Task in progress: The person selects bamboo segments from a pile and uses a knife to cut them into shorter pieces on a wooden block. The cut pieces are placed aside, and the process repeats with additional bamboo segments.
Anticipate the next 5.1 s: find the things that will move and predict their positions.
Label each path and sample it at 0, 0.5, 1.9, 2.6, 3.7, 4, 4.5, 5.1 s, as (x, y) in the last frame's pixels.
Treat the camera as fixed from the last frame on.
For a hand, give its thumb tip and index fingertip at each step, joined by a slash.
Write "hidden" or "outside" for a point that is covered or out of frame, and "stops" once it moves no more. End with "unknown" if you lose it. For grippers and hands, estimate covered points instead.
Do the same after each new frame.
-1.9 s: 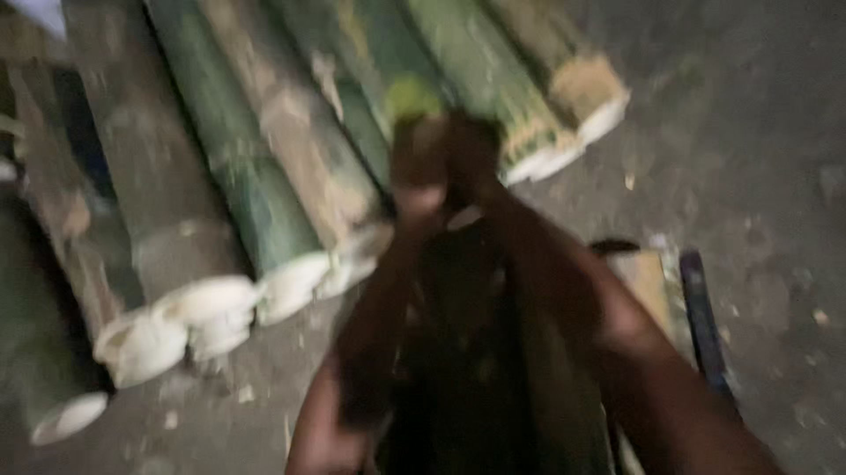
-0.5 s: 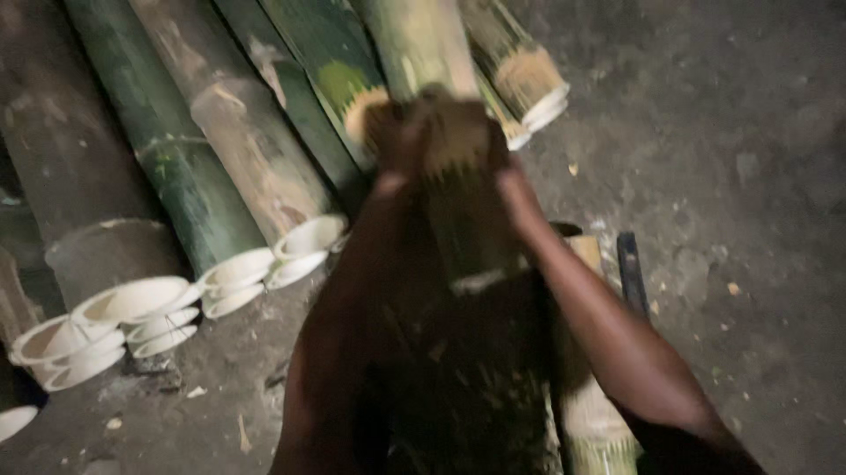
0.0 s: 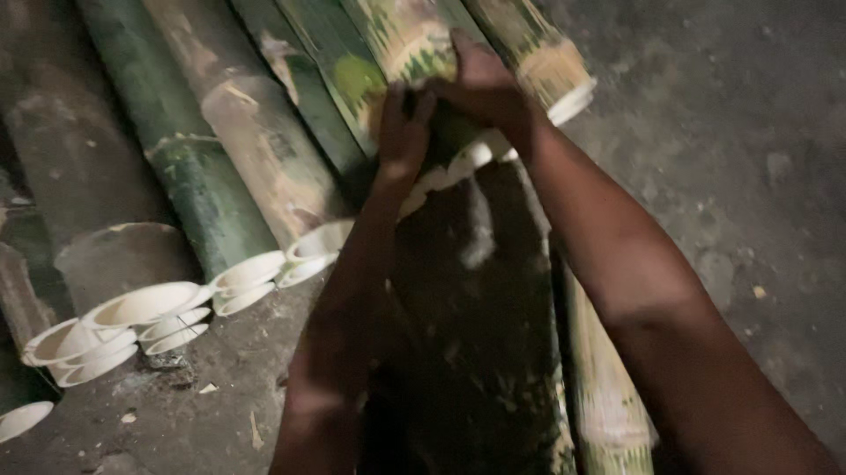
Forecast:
green bamboo segment with shaved node: (412, 40) (459, 84) outside stops
yellow-green bamboo segment with shaved node: (608, 383) (608, 383) outside outside outside outside (544, 4) (550, 14)
left hand: (430, 93)/(404, 76) (488, 146)/(475, 113) (519, 125)/(519, 63) (500, 138)/(510, 76) (512, 140)/(516, 78) (512, 139)/(514, 80) (507, 146)/(511, 85) (503, 153)/(505, 92)
right hand: (424, 85)/(449, 28) (490, 166)/(503, 105) (540, 44)/outside (501, 54)/outside (518, 47)/(550, 2) (530, 66)/(559, 5) (570, 90)/(596, 36) (569, 82)/(590, 37)

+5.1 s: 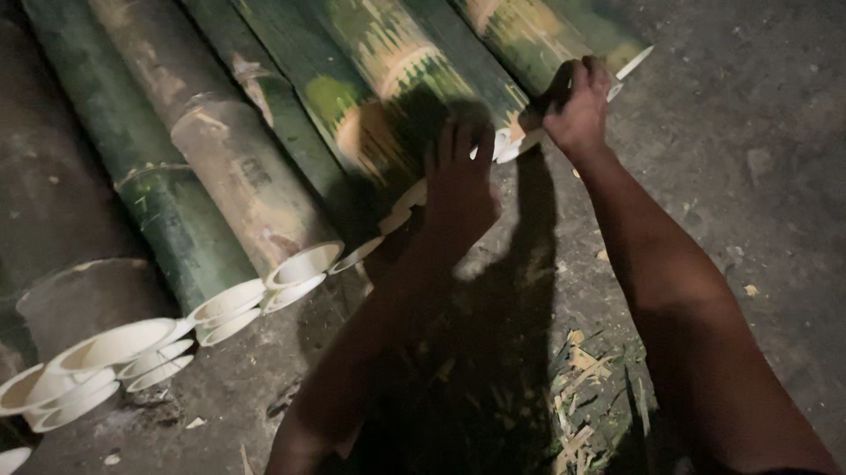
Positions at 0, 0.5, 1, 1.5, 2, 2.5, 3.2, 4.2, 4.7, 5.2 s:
yellow-green bamboo segment with shaved node: (529, 40) (515, 63) (515, 63) (515, 63) hidden hidden hidden hidden hidden hidden
brownish-green bamboo segment: (205, 125) (205, 125) (283, 219) (341, 298) (318, 359) (436, 335) outside outside outside outside
long knife with dark handle: (641, 339) (641, 339) (641, 339) (641, 339) (641, 339) (648, 294) outside outside outside outside
left hand: (486, 191)/(484, 131) (240, 178)/(216, 153) (287, 243)/(254, 246) (341, 329)/(351, 319) (364, 410)/(338, 384) (563, 422)/(462, 373) outside unknown
right hand: (551, 107)/(570, 62) (303, 187)/(307, 160) (359, 355)/(374, 319) (441, 409)/(435, 372) (499, 445)/(495, 407) (635, 336)/(656, 320) outside outside outside outside

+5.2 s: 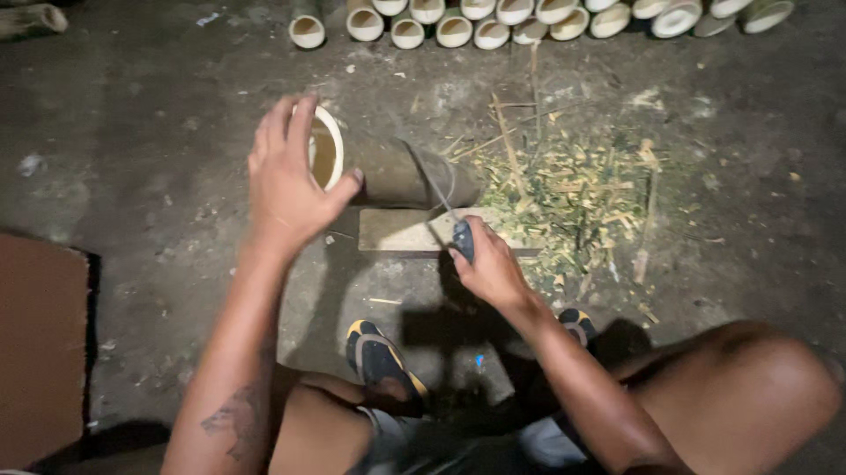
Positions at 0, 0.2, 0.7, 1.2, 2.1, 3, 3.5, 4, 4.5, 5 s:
brownish-green bamboo segment: (390, 172) (380, 172) (373, 170) (377, 170) (391, 170) (377, 181) (373, 178) (377, 181) (362, 188) (374, 186)
long knife with dark handle: (443, 205) (447, 178) (439, 171) (467, 199) (455, 157) (433, 206) (458, 192) (472, 195) (495, 208) (466, 194)
left hand: (353, 179)/(308, 101) (341, 176)/(298, 113) (331, 169)/(291, 112) (331, 166)/(290, 104) (348, 194)/(320, 131) (325, 196)/(294, 134) (324, 200)/(292, 141) (321, 198)/(290, 141) (288, 174)/(232, 146) (305, 180)/(257, 134)
right hand: (456, 255)/(467, 230) (462, 240)/(472, 221) (450, 240)/(457, 223) (484, 250)/(493, 227) (462, 245)/(473, 223) (463, 243)/(465, 219) (471, 245)/(480, 224) (487, 234)/(498, 218) (498, 248)/(513, 235) (457, 242)/(463, 225)

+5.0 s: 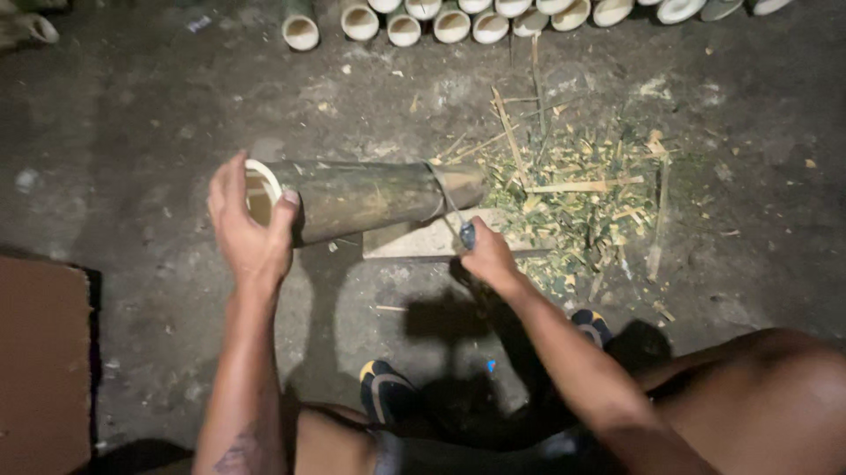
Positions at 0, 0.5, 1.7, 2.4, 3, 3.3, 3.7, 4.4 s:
brownish-green bamboo segment: (364, 197) (354, 196) (341, 200) (347, 206) (363, 209) (362, 207) (377, 212) (382, 202)
long knife with dark handle: (452, 208) (441, 209) (445, 210) (443, 237) (451, 230) (470, 232) (499, 249) (477, 237)
left hand: (292, 194)/(241, 149) (284, 194)/(240, 153) (260, 187)/(204, 169) (272, 184)/(220, 167) (287, 189)/(242, 174) (281, 186)/(237, 174) (318, 220)/(271, 155) (330, 187)/(263, 141)
right hand: (455, 248)/(460, 230) (451, 256)/(460, 235) (456, 266)/(457, 244) (452, 264)/(460, 251) (476, 277)/(478, 258) (489, 283)/(496, 265) (489, 284)/(502, 272) (486, 289)/(500, 275)

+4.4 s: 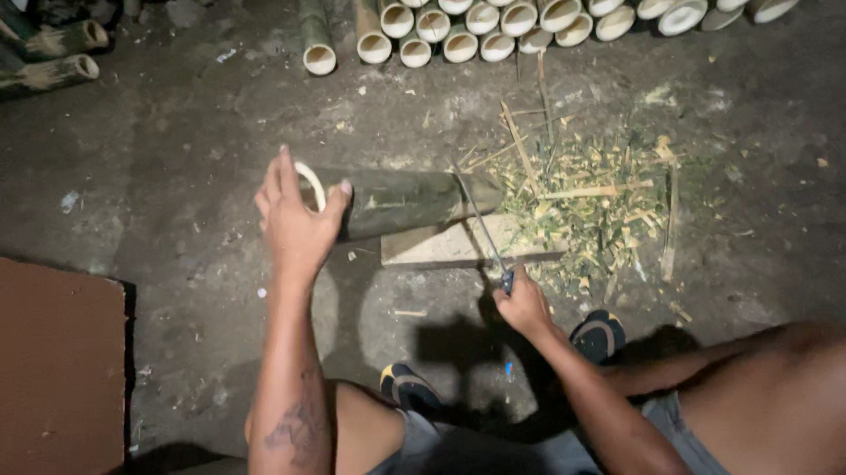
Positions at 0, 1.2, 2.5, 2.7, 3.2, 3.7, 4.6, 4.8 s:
brownish-green bamboo segment: (394, 201) (365, 194) (361, 196) (352, 194) (359, 199) (353, 199) (364, 192) (379, 185)
long knife with dark handle: (486, 235) (446, 192) (414, 222) (434, 185) (447, 223) (421, 225) (480, 226) (494, 226)
left hand: (344, 188)/(279, 147) (306, 176)/(257, 143) (297, 168)/(236, 158) (291, 167)/(235, 154) (290, 168)/(232, 164) (278, 168)/(224, 166) (317, 173)/(243, 142) (336, 186)/(265, 128)
right hand: (498, 286)/(511, 272) (450, 247)/(461, 239) (440, 256)/(448, 249) (447, 241)/(455, 235) (462, 259)/(467, 248) (441, 254)/(450, 246) (482, 264)/(494, 259) (500, 272)/(511, 265)

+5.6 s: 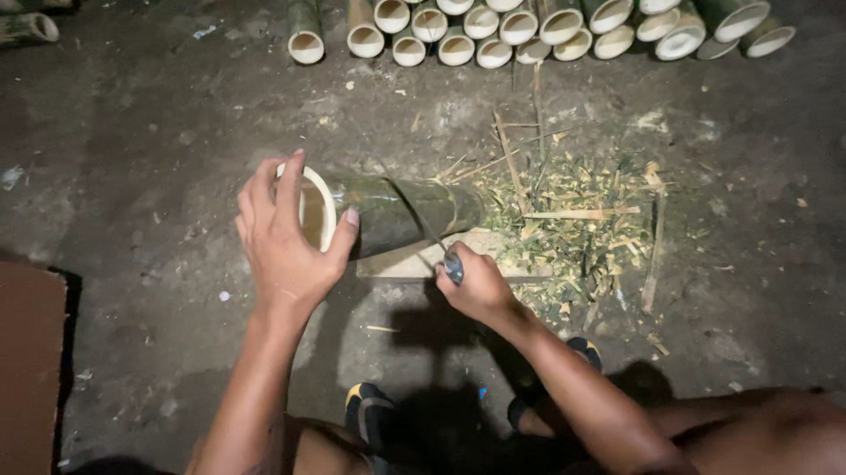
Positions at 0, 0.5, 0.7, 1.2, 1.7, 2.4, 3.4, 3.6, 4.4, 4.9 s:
brownish-green bamboo segment: (390, 211) (391, 213) (394, 217) (386, 217) (387, 214) (379, 207) (412, 225) (393, 225) (402, 228) (393, 220)
long knife with dark handle: (426, 228) (464, 224) (471, 228) (428, 231) (429, 233) (459, 196) (499, 251) (504, 270) (462, 218) (465, 229)
left hand: (352, 218)/(299, 158) (342, 213)/(291, 157) (340, 208)/(292, 157) (331, 204)/(280, 158) (329, 200)/(274, 164) (323, 193)/(261, 159) (355, 248)/(291, 161) (332, 195)/(270, 150) (352, 238)/(316, 175) (338, 227)/(297, 169)
right hand: (453, 271)/(460, 265) (469, 261)/(477, 260) (471, 265)/(477, 257) (453, 267)/(461, 259) (456, 282)/(462, 272) (458, 255)/(469, 251) (500, 302)/(513, 295) (506, 313)/(516, 309) (465, 261)/(479, 251) (466, 267)/(472, 260)

